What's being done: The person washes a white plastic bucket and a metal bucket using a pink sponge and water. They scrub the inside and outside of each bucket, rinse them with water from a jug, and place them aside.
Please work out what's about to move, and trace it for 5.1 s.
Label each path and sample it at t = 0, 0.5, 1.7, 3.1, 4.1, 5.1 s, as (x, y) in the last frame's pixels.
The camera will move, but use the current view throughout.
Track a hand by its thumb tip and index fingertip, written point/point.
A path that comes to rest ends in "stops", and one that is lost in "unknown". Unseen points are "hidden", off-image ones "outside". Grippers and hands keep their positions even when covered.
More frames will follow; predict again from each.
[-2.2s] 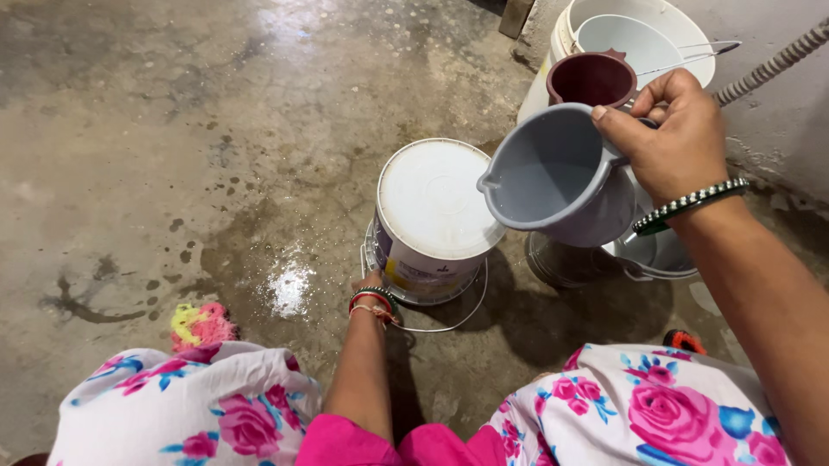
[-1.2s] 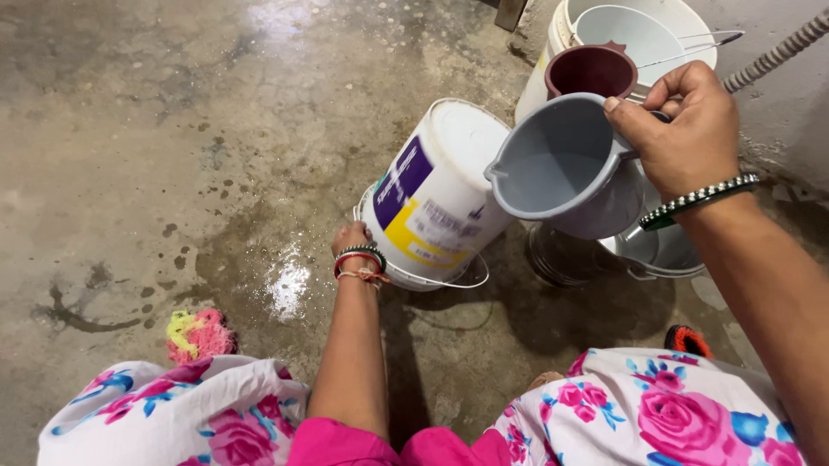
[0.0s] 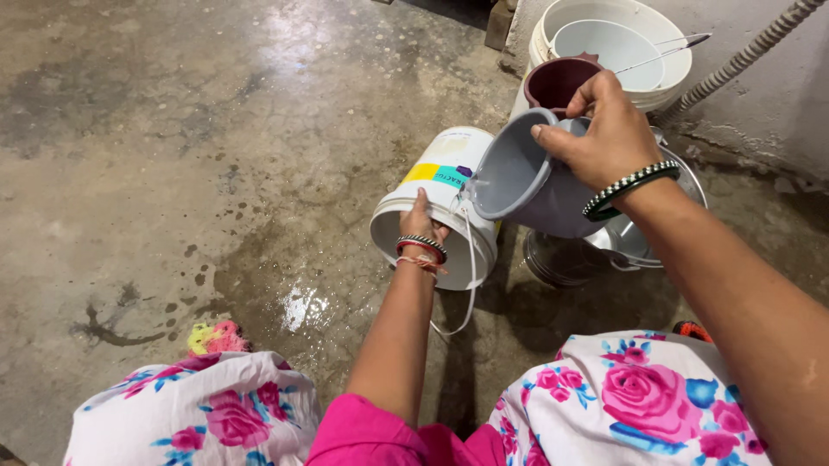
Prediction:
white plastic paint bucket with purple and yellow label: (438, 205) (452, 210) (458, 240) (433, 230) (445, 238) (428, 212)
grey plastic jug: (538, 175) (545, 140) (568, 133) (597, 213) stops
left hand: (419, 189)/(424, 189) (461, 176)/(452, 170) (469, 183)/(476, 156) (405, 196)/(443, 165) (437, 202)/(473, 181) (414, 196)/(369, 157)
right hand: (539, 135)/(582, 110) (566, 107)/(612, 87) (570, 125)/(602, 104) (422, 254)/(414, 237) (424, 251)/(424, 250) (434, 289)/(433, 283)

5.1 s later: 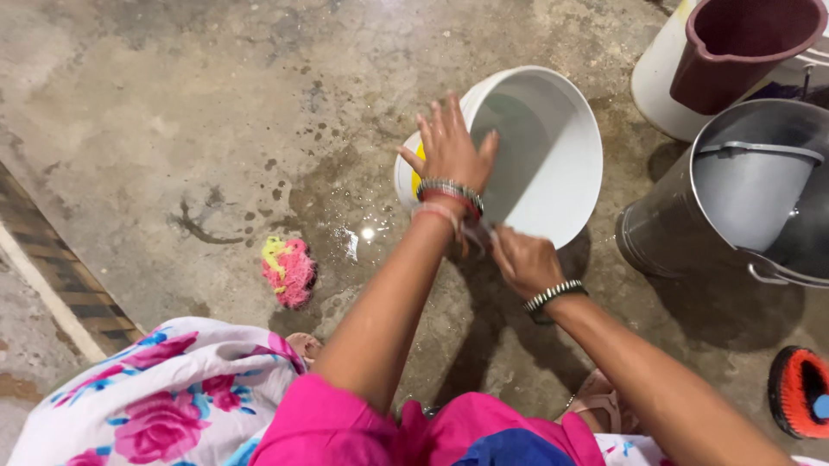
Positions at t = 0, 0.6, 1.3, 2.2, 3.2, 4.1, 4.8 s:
white plastic paint bucket with purple and yellow label: (508, 160) (511, 178) (505, 186) (503, 184) (474, 168) (407, 194) (496, 153)
left hand: (494, 139)/(449, 87) (475, 143)/(508, 84) (490, 157)/(537, 119) (498, 156)/(543, 115) (410, 140)/(422, 93) (326, 210)/(337, 216) (400, 173)/(412, 181)
right hand: (498, 247)/(499, 240) (467, 230)/(458, 227) (488, 207)/(488, 201) (496, 202)/(492, 197) (441, 245)/(453, 242) (481, 202)/(492, 184) (576, 171)/(585, 155)

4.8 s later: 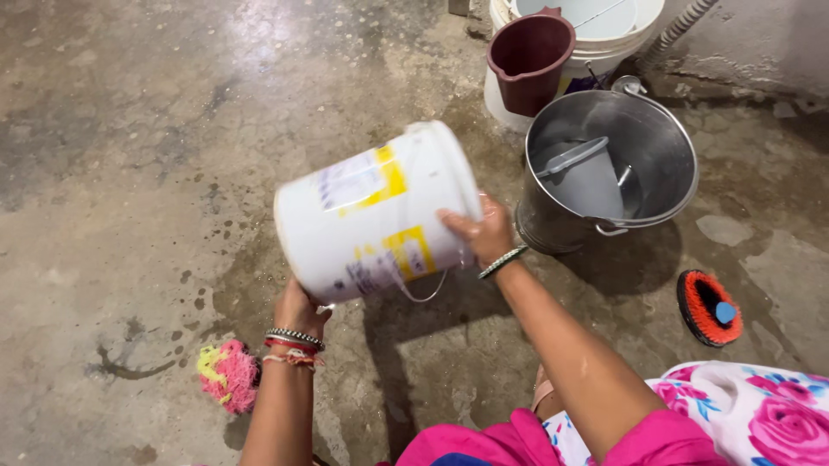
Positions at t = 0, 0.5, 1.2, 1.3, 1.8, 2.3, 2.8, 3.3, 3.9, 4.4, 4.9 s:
white plastic paint bucket with purple and yellow label: (378, 215) (402, 209) (395, 216) (395, 215) (388, 217) (382, 236) stops
grey plastic jug: (583, 177) (583, 177) (570, 191) (575, 183) (582, 162) (500, 168) (454, 172) (320, 204) (335, 169) (578, 117) (567, 190)
left hand: (297, 260)/(316, 260) (328, 274)/(344, 275) (334, 281)/(314, 258) (343, 268)/(321, 243) (351, 269)/(356, 258) (419, 220)/(427, 221) (389, 159)/(404, 175) (313, 176)/(303, 163) (285, 161)/(271, 170) (522, 136)/(501, 128) (378, 227)/(336, 189)
right hand: (445, 213)/(450, 196) (391, 278)/(393, 256) (571, 208)/(567, 180) (566, 210)/(558, 195) (588, 186)/(589, 170) (541, 206)/(520, 187) (485, 208)/(476, 190) (403, 209)/(402, 193) (399, 112)/(384, 142) (620, 76)/(621, 64) (595, 163)/(589, 149)

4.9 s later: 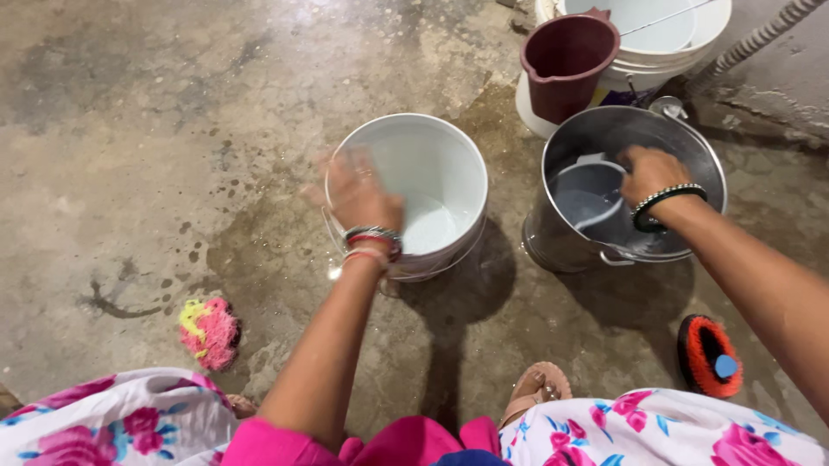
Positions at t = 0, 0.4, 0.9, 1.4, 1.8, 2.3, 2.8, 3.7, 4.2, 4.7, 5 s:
white plastic paint bucket with purple and yellow label: (408, 197) (403, 211) (385, 201) (400, 214) (399, 210) (380, 205) (406, 232) (452, 147) (472, 146) (465, 132) (465, 113)
grey plastic jug: (593, 197) (608, 188) (608, 188) (608, 188) (608, 188) (608, 188) (608, 188) (608, 188) (608, 188) (584, 215) (576, 214)
left hand: (398, 200)/(365, 155) (336, 216)/(339, 163) (377, 193)/(418, 154) (418, 200)/(458, 162) (387, 197)/(428, 156) (311, 195)/(302, 168) (314, 247)/(332, 258) (359, 221)/(352, 213) (431, 186)/(410, 184) (433, 174)/(392, 170) (444, 178)/(411, 140)
right hand: (627, 174)/(624, 160) (409, 268)/(397, 256) (407, 216)/(407, 200) (418, 245)/(411, 221) (396, 248)/(398, 237) (372, 273)/(387, 258) (486, 203)/(484, 203) (414, 197)/(433, 185) (514, 183)/(520, 175) (593, 236)/(596, 239) (582, 240)/(585, 242)

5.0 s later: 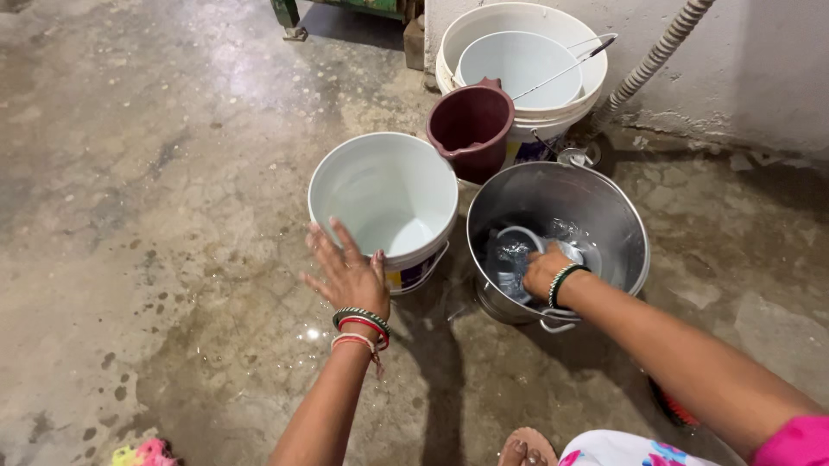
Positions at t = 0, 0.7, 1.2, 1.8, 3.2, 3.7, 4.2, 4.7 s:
grey plastic jug: (525, 261) (513, 174) (396, 247) (399, 217) (411, 386) stops
steel bucket: (557, 241) (557, 241) (557, 241) (557, 241) (557, 241) (539, 232) (578, 249) (510, 276)
left hand: (379, 257)/(333, 227) (403, 287)/(381, 231) (344, 252)/(354, 233) (305, 250)/(331, 229) (425, 307)/(402, 279) (478, 269)/(456, 223) (456, 259)/(460, 228) (394, 261)/(442, 271)
right hand: (536, 288)/(539, 288) (527, 214)/(539, 198) (424, 212)/(427, 206) (448, 171)/(439, 174) (601, 305)/(580, 266) (593, 304)/(591, 292) (603, 297)/(628, 273) (451, 237)/(468, 206)

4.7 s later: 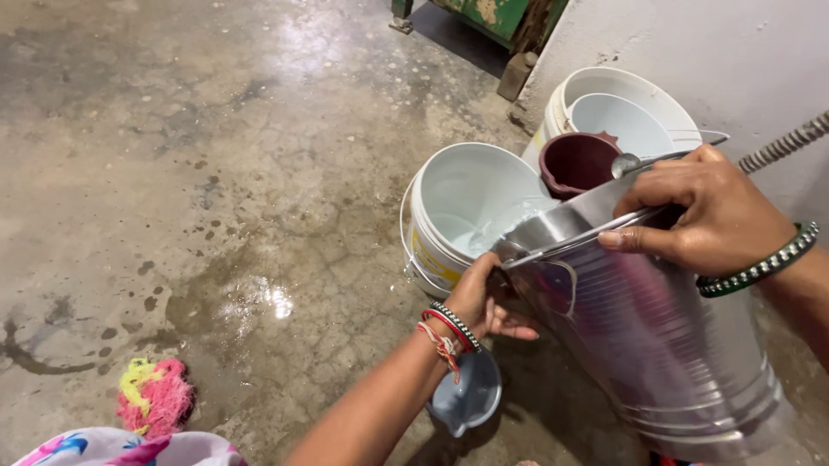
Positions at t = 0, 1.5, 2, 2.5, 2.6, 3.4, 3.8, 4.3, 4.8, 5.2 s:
grey plastic jug: (464, 388) (464, 388) (464, 388) (464, 388) (464, 388) (464, 388) (508, 359) (734, 210) (714, 222) (709, 224)
steel bucket: (641, 298) (478, 268) (314, 252) (339, 245) (341, 246) (308, 256) (293, 274) stops
left hand: (500, 258)/(536, 283) (349, 189)/(366, 200) (236, 249)/(206, 161) (279, 275)/(243, 218) (280, 276)/(243, 220) (257, 270)/(205, 241) (480, 340)/(488, 287) (601, 342)/(617, 289) (514, 274)/(518, 258) (509, 277)/(515, 269)
right hand: (608, 247)/(627, 228) (526, 230)/(547, 196) (372, 301)/(388, 295) (395, 297)/(393, 301) (395, 297)/(393, 301) (426, 365)/(456, 348) (502, 372)/(499, 358) (705, 249)/(707, 240) (660, 230)/(698, 182) (598, 222)/(600, 200)

